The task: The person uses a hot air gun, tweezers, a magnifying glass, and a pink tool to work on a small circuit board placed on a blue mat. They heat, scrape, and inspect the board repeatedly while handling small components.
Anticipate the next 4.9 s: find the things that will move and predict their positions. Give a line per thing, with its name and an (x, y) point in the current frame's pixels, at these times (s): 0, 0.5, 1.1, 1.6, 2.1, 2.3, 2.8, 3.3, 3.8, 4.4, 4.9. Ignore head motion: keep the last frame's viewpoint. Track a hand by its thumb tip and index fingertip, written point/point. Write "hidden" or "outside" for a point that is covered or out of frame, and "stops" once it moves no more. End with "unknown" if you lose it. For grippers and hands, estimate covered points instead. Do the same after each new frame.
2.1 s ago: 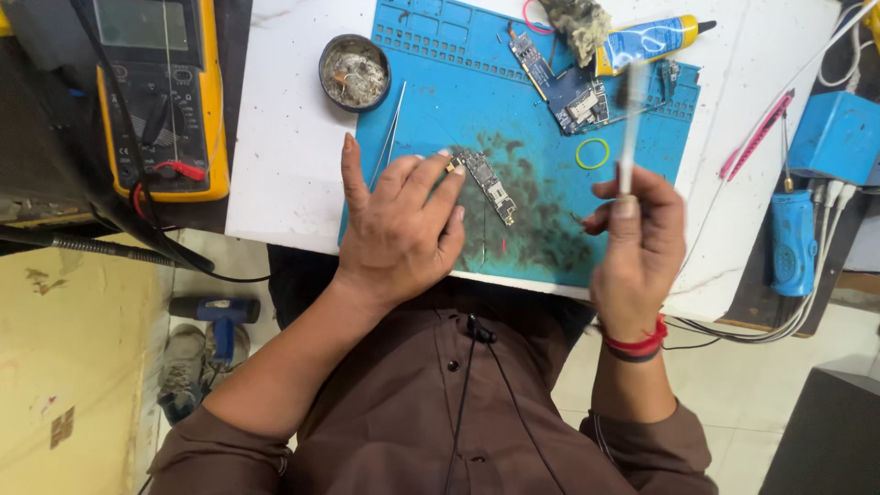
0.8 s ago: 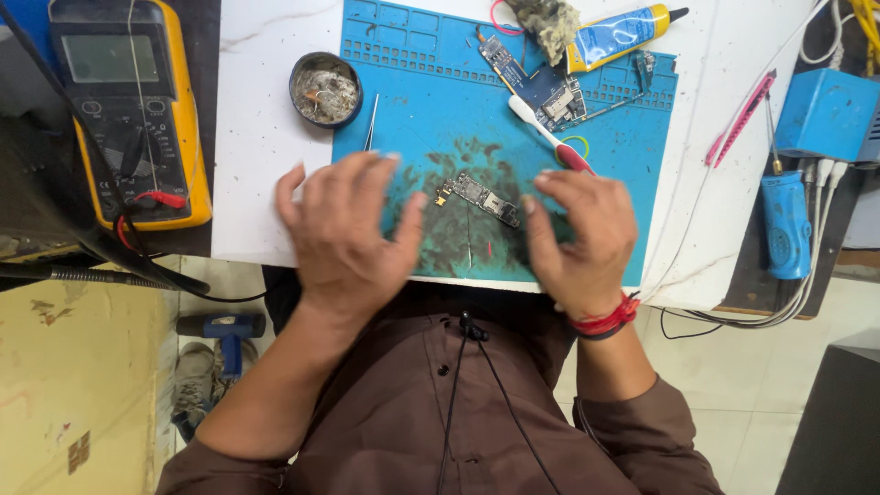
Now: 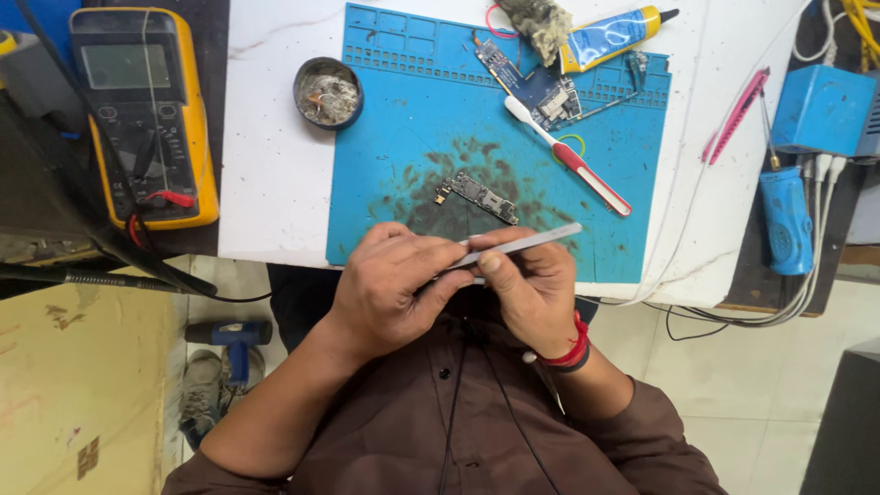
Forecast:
metal tweezers: (512, 246) (521, 256) (610, 210) (598, 162) (585, 108) (579, 84) (626, 116) (671, 148) (548, 174) (617, 183) (583, 193)
left hand: (466, 277)/(462, 253) (455, 281)/(446, 258) (455, 265)/(418, 259) (461, 233)/(448, 228) (452, 209)/(439, 187) (469, 166)/(452, 104) (520, 163)/(513, 162) (447, 52)/(438, 36) (494, 191)/(487, 144) (418, 131)/(442, 127) (337, 96)/(383, 104)
right hand: (487, 256)/(478, 241) (506, 258)/(502, 250) (616, 202)/(620, 198) unknown

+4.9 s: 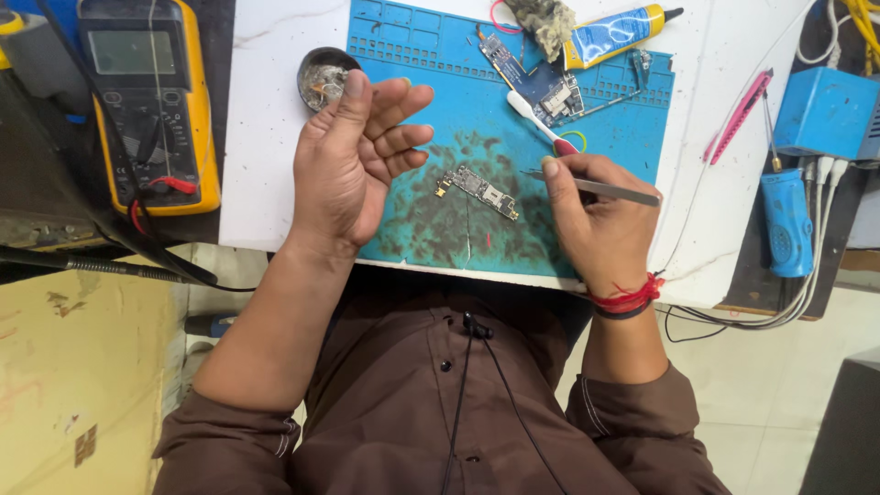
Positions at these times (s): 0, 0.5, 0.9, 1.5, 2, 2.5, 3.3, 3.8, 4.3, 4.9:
metal tweezers: (594, 187) (571, 214) (555, 245) (541, 249) (548, 239) (571, 220) (559, 300) (403, 279) (383, 278) (572, 221)
black and yellow hot air gun: (34, 117) (34, 117) (34, 117) (34, 117) (34, 117) (34, 117) (143, 150) (371, 268) (355, 251) (392, 131)
left hand: (354, 83)/(398, 94) (409, 139)/(440, 162) (432, 159)/(462, 171) (445, 170)/(475, 184) (443, 177)/(469, 169) (71, 233)/(119, 199) (198, 217)/(161, 199) (344, 330)/(334, 277) (344, 341)/(281, 226) (445, 92)/(408, 108)
right hand: (556, 168)/(563, 170) (535, 208)/(546, 174) (514, 236)/(533, 215) (496, 231)/(517, 218) (512, 219)/(528, 214) (538, 202)/(548, 194) (530, 274)/(554, 274) (357, 251)/(376, 252) (328, 240)/(351, 240) (529, 205)/(541, 201)

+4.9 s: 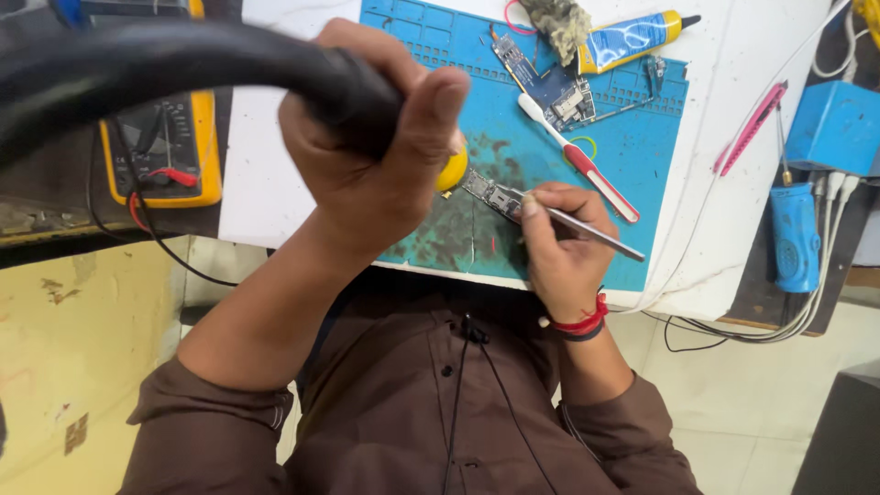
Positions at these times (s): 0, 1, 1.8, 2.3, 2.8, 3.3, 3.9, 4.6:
metal tweezers: (572, 223) (549, 230) (532, 229) (524, 224) stops
black and yellow hot air gun: (392, 131) (402, 118) (385, 123) (343, 137) (351, 167) (357, 164) (350, 167) (348, 169)
left hand: (449, 90)/(410, 105) (456, 71)/(424, 99) (437, 76)/(413, 103) (364, 81)/(345, 102) (370, 126)/(351, 137) (376, 125)/(356, 137) stops
right hand: (529, 205)/(541, 201) (510, 207)/(520, 205) (496, 207)/(505, 202) (487, 205)/(497, 198) (487, 207)/(495, 201) stops

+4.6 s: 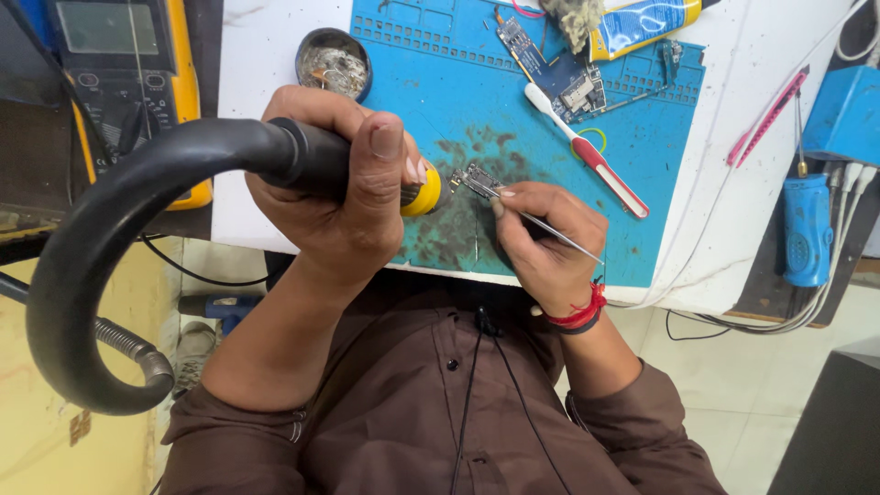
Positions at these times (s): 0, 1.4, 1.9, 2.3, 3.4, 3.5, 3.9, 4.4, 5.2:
black and yellow hot air gun: (357, 169) (158, 232) outside outside (7, 121) stops
left hand: (389, 126)/(367, 137) (49, 191)/(61, 147) outside outside/(55, 156) (448, 202)/(436, 195) stops

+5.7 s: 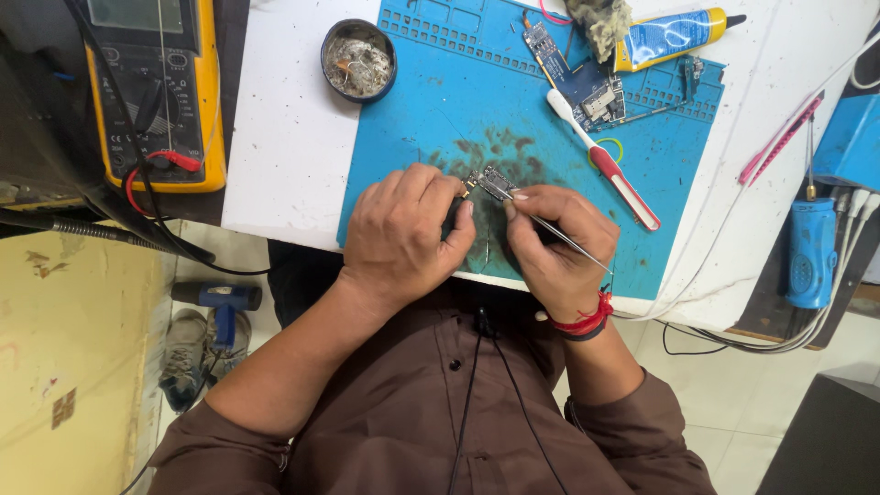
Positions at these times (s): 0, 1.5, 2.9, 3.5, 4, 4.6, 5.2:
metal tweezers: (545, 224) (551, 230) (548, 242) (577, 236) (549, 224) stops
right hand: (514, 208)/(520, 200) (521, 210)/(525, 202) (505, 233)/(519, 224) (528, 212)/(539, 208) (512, 202)/(521, 196) stops

